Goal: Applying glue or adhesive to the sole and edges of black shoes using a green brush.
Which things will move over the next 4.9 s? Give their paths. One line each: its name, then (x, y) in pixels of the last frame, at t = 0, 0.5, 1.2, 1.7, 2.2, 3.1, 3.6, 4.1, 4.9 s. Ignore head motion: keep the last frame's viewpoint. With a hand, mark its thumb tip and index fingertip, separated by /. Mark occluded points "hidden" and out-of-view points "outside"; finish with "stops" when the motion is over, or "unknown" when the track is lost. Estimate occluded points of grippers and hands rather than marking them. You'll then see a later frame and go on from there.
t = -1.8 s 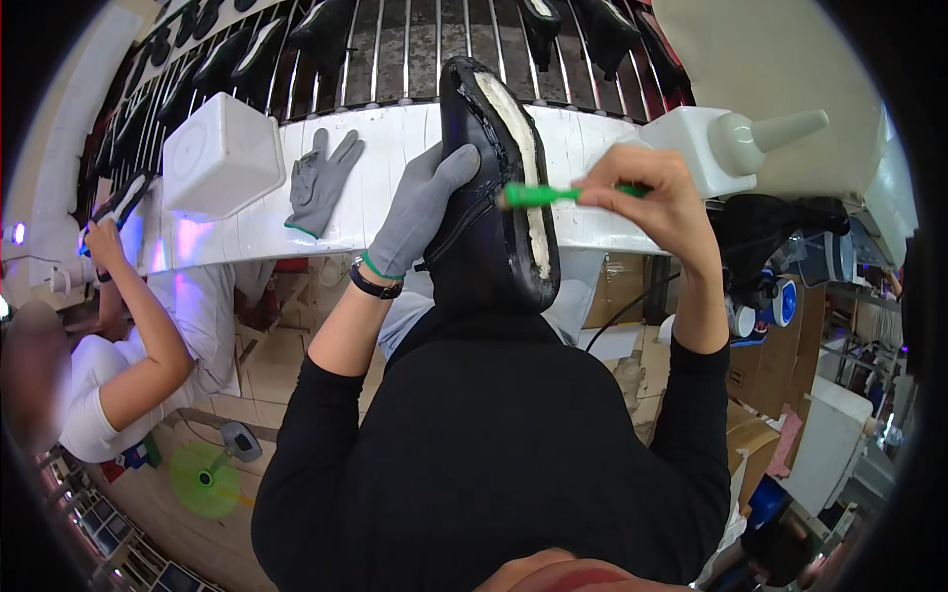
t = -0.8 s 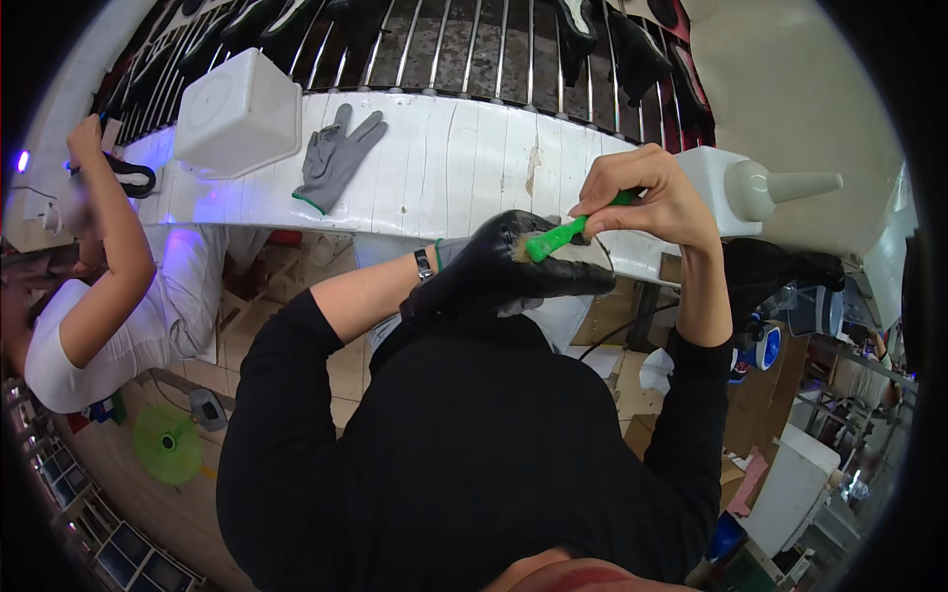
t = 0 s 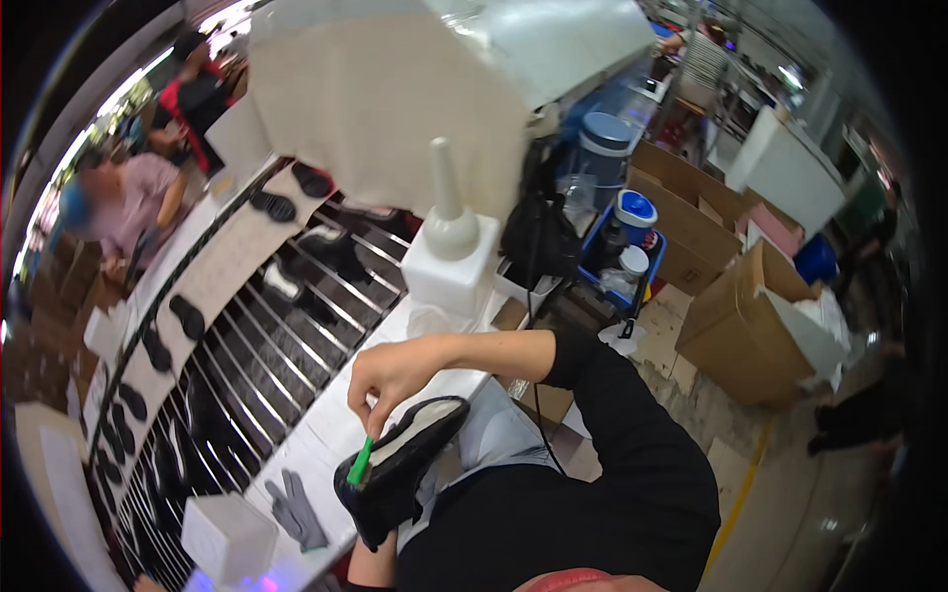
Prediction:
green brush: (366, 448) (353, 394) (358, 396) (351, 408) (373, 429) (381, 446) (350, 441) (370, 444) (430, 375)
black ankle boot: (397, 466) (395, 443) (374, 453) (365, 458) (379, 459) (405, 489) (384, 481) (391, 483) (360, 441)
left hand: (426, 474)/(433, 447) (414, 438)/(446, 435) (336, 425)/(380, 416) (323, 427)/(343, 410) (335, 426)/(364, 415) (418, 474)/(416, 451) (399, 454)/(402, 430) (407, 469)/(402, 449) (320, 436)/(313, 417)
right hand: (380, 442)/(378, 428) (376, 393)/(385, 378) (373, 388)/(375, 378) (360, 404)/(362, 398) (380, 426)/(382, 417) (388, 444)/(377, 436) (360, 434)/(361, 424) (376, 437)/(369, 428) (429, 369)/(422, 381)

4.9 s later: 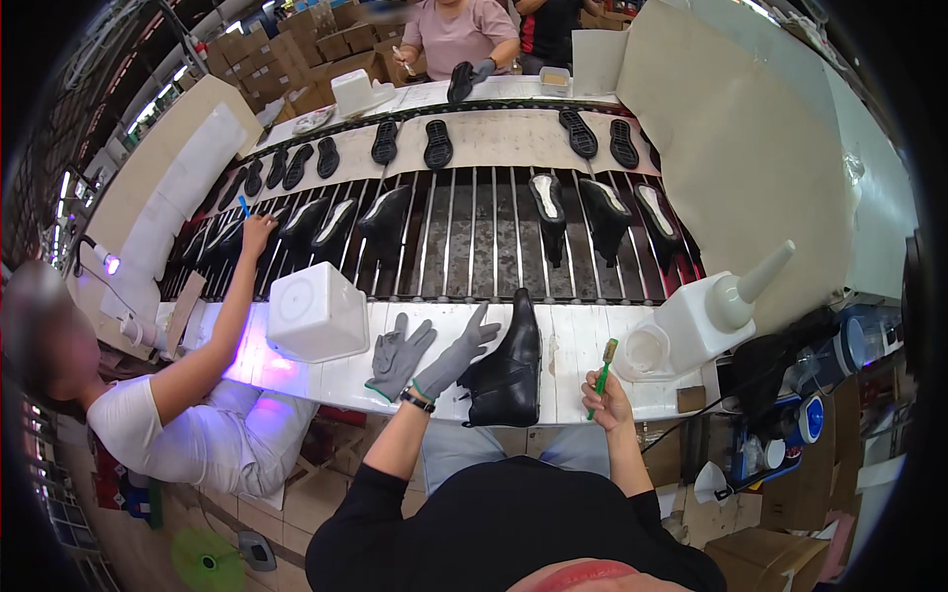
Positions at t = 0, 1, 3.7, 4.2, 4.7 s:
green brush: (601, 379) (597, 377) (531, 360) (523, 360) (515, 360)
black ankle boot: (507, 370) (478, 330) (436, 235) stops
left hand: (487, 336)/(489, 316) (471, 351)/(479, 330) (321, 332)/(317, 335) (402, 331)/(399, 317) (470, 389)/(481, 358)
right hand: (606, 375)/(591, 377) (604, 375)/(587, 377) (487, 367)/(478, 376) unknown

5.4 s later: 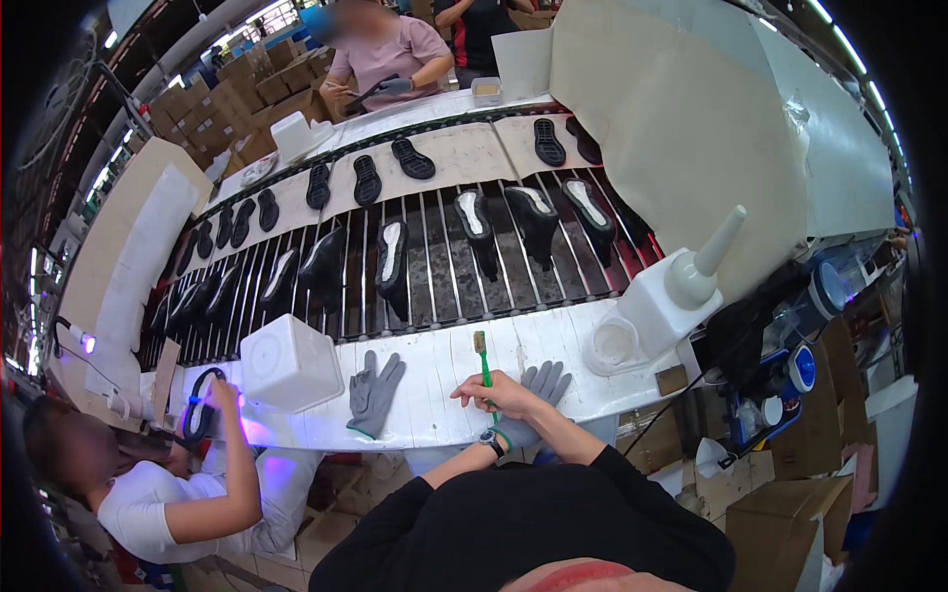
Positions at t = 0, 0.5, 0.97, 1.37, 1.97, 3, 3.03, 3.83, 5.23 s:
green brush: (486, 374) (490, 374) (489, 375) (487, 374) (487, 380) (468, 389) stops
right hand: (463, 389)/(456, 397) (466, 388)/(458, 396) (467, 389)/(459, 397) (469, 389)/(462, 398) (466, 394)/(458, 404) (458, 409)/(451, 414) stops

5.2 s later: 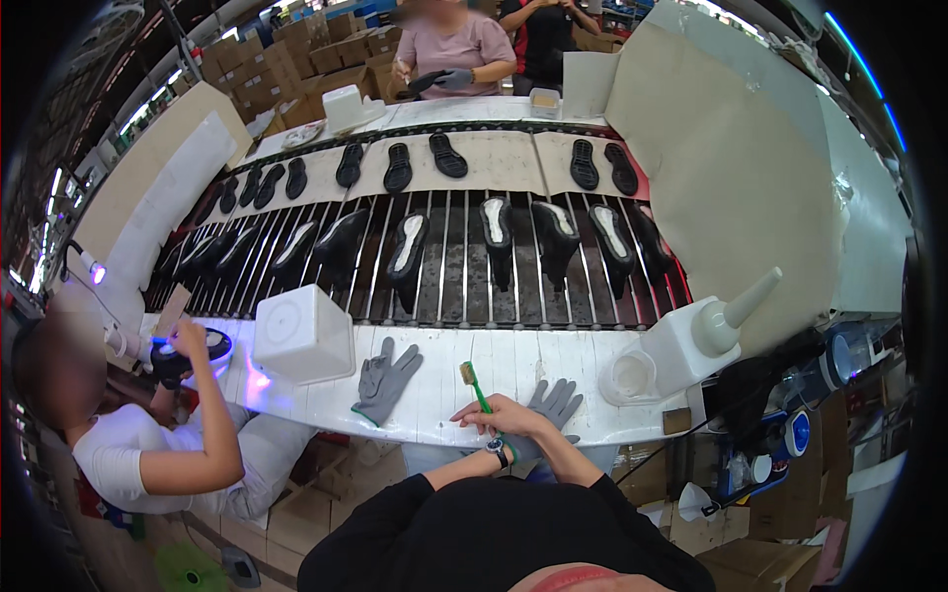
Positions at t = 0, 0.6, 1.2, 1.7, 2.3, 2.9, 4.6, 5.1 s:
green brush: (480, 398) (477, 398) (475, 399) (478, 395) (480, 397) (477, 391) (561, 391) (558, 385)
black ankle boot: (406, 258) (406, 258) (406, 258) (406, 258) (406, 258) (406, 258) (406, 258) (389, 236)
right hand: (466, 418)/(456, 419) (464, 421)/(453, 421) (461, 420)/(451, 420) (465, 419)/(455, 419) (465, 419)/(456, 419) (466, 407)/(452, 409) (545, 395)/(528, 388) (544, 392)/(526, 384)

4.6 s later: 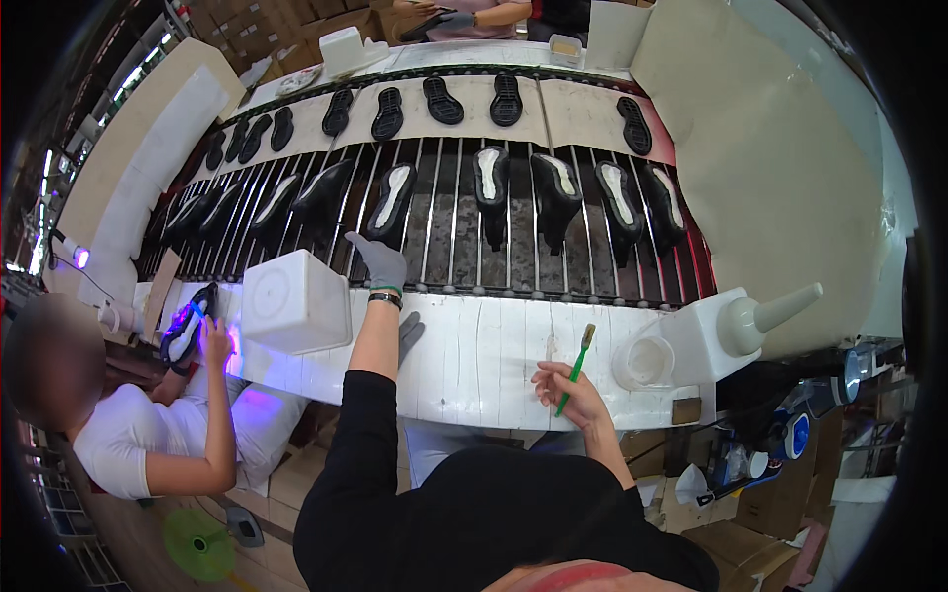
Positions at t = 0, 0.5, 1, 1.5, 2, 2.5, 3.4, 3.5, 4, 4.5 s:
green brush: (575, 370) (573, 363) (574, 363) (579, 362) (575, 365) (569, 366) (654, 363) (664, 377) (647, 375) (572, 391)
black ankle boot: (391, 204) (393, 196) (397, 193) (398, 188) (397, 175) stops
black ankle boot: (555, 197) (555, 197) (555, 197) (555, 197) (555, 197) (555, 197) (486, 258) (466, 311) (481, 396) (507, 400)
left hand: (353, 233)/(376, 224) (373, 233)/(378, 230) (396, 250)/(379, 247) (389, 238)/(380, 238) (393, 217)/(379, 214) (525, 152)/(524, 163) (479, 272)/(472, 241) (485, 321)/(463, 289) (518, 407)/(503, 366) (523, 417)/(496, 382)
right hand: (558, 373)/(540, 363) (557, 369)/(538, 358) (558, 370)/(538, 359) (563, 369)/(543, 359) (559, 373)/(538, 364) (552, 374)/(529, 368) (653, 386)/(654, 369) (664, 394)/(668, 382) (654, 391)/(656, 390) (589, 400)/(583, 392)

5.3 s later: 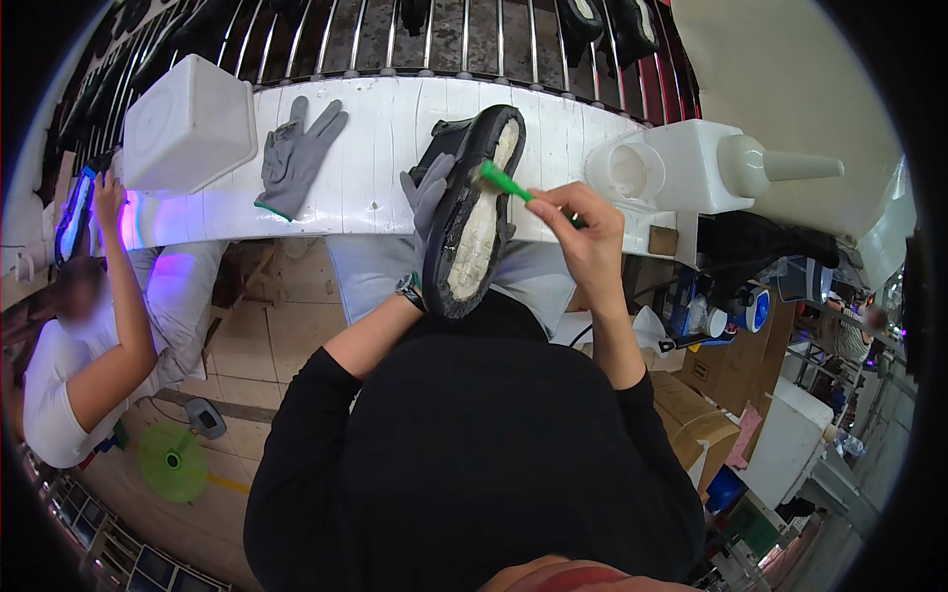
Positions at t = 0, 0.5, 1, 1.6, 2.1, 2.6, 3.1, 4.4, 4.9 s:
green brush: (521, 192) (523, 199) (530, 161) (514, 248) (509, 248) (538, 114) (577, 54) (621, 185) (600, 139)
black ankle boot: (471, 210) (473, 212) (479, 212) (483, 205) (482, 206) (500, 145) (503, 116) (422, 164) (505, 171)
left hand: (509, 234)/(444, 179) (506, 227)/(444, 184) (507, 225)/(449, 185) (501, 236)/(467, 175) (512, 241)/(502, 155) (481, 202)/(524, 144) (468, 146)/(505, 123) (385, 114)/(429, 115) (504, 145)/(505, 118)
right hand: (534, 207)/(536, 200) (539, 196)/(543, 192) (549, 175)/(551, 176) (528, 256)/(528, 243) (530, 252)/(533, 232) (568, 128)/(577, 108) (599, 73)/(603, 58) (635, 206)/(628, 211) (614, 153)/(625, 149)

